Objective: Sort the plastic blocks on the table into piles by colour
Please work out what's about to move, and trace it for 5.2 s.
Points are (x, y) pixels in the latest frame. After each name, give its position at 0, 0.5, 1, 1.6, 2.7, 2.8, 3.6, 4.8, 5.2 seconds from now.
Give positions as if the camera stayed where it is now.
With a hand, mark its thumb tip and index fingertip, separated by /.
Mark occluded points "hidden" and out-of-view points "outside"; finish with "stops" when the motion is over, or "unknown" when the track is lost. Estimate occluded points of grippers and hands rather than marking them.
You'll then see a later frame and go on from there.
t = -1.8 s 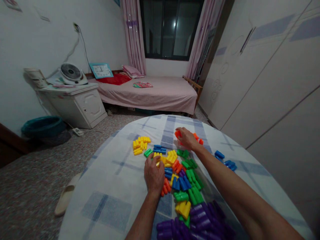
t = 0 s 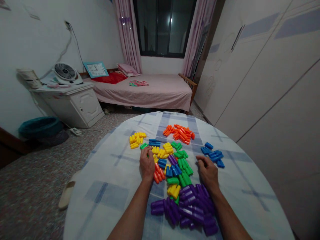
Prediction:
bunch of orange blocks: (159, 174) (159, 174) (159, 174) (157, 175) (175, 155) (175, 155) (170, 149) (181, 138) (181, 138)
left hand: (150, 150)/(153, 148) (153, 148)/(157, 149) (163, 152)/(164, 151) (160, 179)/(157, 168) (176, 157)/(177, 155) (177, 158)/(177, 155) (175, 143)/(175, 143) (145, 155)/(148, 152) (146, 156)/(149, 151)
right hand: (200, 160)/(197, 157) (197, 160)/(192, 158) (197, 160)/(191, 158) (197, 160)/(191, 158) (197, 160)/(191, 158) (197, 160)/(191, 158) (197, 160)/(191, 158) (197, 161)/(192, 158) (179, 146)/(181, 136)

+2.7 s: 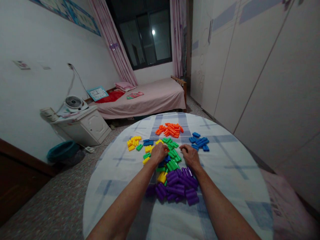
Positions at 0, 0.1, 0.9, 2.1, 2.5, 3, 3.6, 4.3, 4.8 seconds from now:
bunch of orange blocks: (166, 149) (166, 149) (159, 145) (167, 133) (167, 133) (167, 133) (167, 133) hidden hidden
left hand: (167, 151)/(168, 149) (167, 151)/(168, 149) (163, 139)/(162, 139) (139, 154)/(141, 150) (140, 154)/(142, 150) stops
right hand: (184, 149)/(180, 149) (184, 149)/(180, 149) (184, 149)/(180, 149) (183, 150)/(180, 149) (167, 141)/(168, 132) (172, 128)/(173, 126) (178, 136)/(178, 135) (183, 153)/(181, 152) (169, 157)/(168, 154)

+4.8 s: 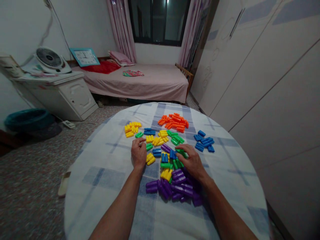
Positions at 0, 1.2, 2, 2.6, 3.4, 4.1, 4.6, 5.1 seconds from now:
purple block: (166, 148) (192, 153) (179, 174) (179, 174) hidden hidden hidden hidden
blue block: (173, 155) (173, 155) (186, 166) (209, 146) (208, 149) (208, 149) hidden hidden
blue block: (165, 158) (165, 158) (165, 158) (165, 158) (165, 155) (158, 152) (202, 137) hidden
blue block: (157, 153) (157, 153) (157, 153) (157, 153) (157, 153) (155, 151) (199, 137) hidden
right hand: (178, 153)/(176, 149) (193, 160)/(188, 151) (189, 170)/(184, 163) (210, 148)/(208, 143) (164, 159)/(162, 154) (156, 155)/(154, 150) (198, 138)/(199, 134) (167, 135)/(165, 129)

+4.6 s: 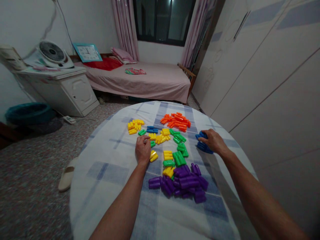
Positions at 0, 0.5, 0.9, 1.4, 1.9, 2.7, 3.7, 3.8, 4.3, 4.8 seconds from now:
long blue block cluster: (153, 129) (153, 129) (150, 129) (178, 122) (204, 135) (204, 135) hidden hidden hidden hidden
green block: (142, 132) (142, 132) (142, 132) (142, 132) (142, 132) (142, 132) (151, 144) (152, 144) (168, 130) (156, 137)
green block: (153, 143) (153, 143) (153, 143) (153, 143) (153, 143) (137, 142) (149, 146) (150, 145) hidden hidden
left hand: (147, 141)/(150, 138) (147, 141)/(150, 138) (147, 141)/(150, 137) (147, 141)/(150, 138) (145, 142)/(148, 138) (136, 141)/(139, 137) (150, 148)/(154, 143) (151, 147)/(155, 142) (169, 133)/(171, 130) (174, 134)/(175, 134)
right hand: (200, 138)/(201, 134) (170, 133)/(168, 127) (152, 131)/(152, 126) (178, 125)/(179, 119) (220, 137)/(220, 133) (219, 148)/(220, 143) stops

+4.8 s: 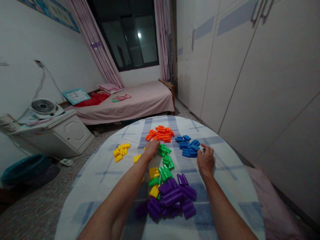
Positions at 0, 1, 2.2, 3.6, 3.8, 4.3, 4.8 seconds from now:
green block: (138, 158) (112, 184) (105, 190) (133, 172) (144, 160) (153, 161) hidden
green block: hidden (111, 188) (108, 194) (132, 173) (143, 161) (157, 162) hidden
left hand: (159, 148)/(160, 147) (119, 184)/(116, 178) (156, 148)/(160, 146) (134, 170)/(136, 167) (147, 160)/(148, 157) (144, 173)/(146, 164) (141, 185)/(144, 182)

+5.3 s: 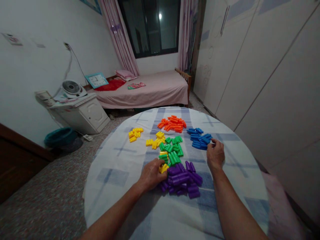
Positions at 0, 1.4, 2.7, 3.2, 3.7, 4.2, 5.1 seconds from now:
yellow block: (163, 154) (162, 154) (149, 140) (150, 142) (138, 142) stops
bunch of yellow blocks: (160, 137) (160, 137) (160, 137) (160, 137) (160, 137) (160, 134) (144, 137)
left hand: (166, 171)/(166, 164) (164, 165)/(164, 164) (153, 139)/(152, 137) (154, 144)/(153, 142) (158, 145)/(159, 141) (163, 142)/(167, 138) (163, 174)/(170, 166)

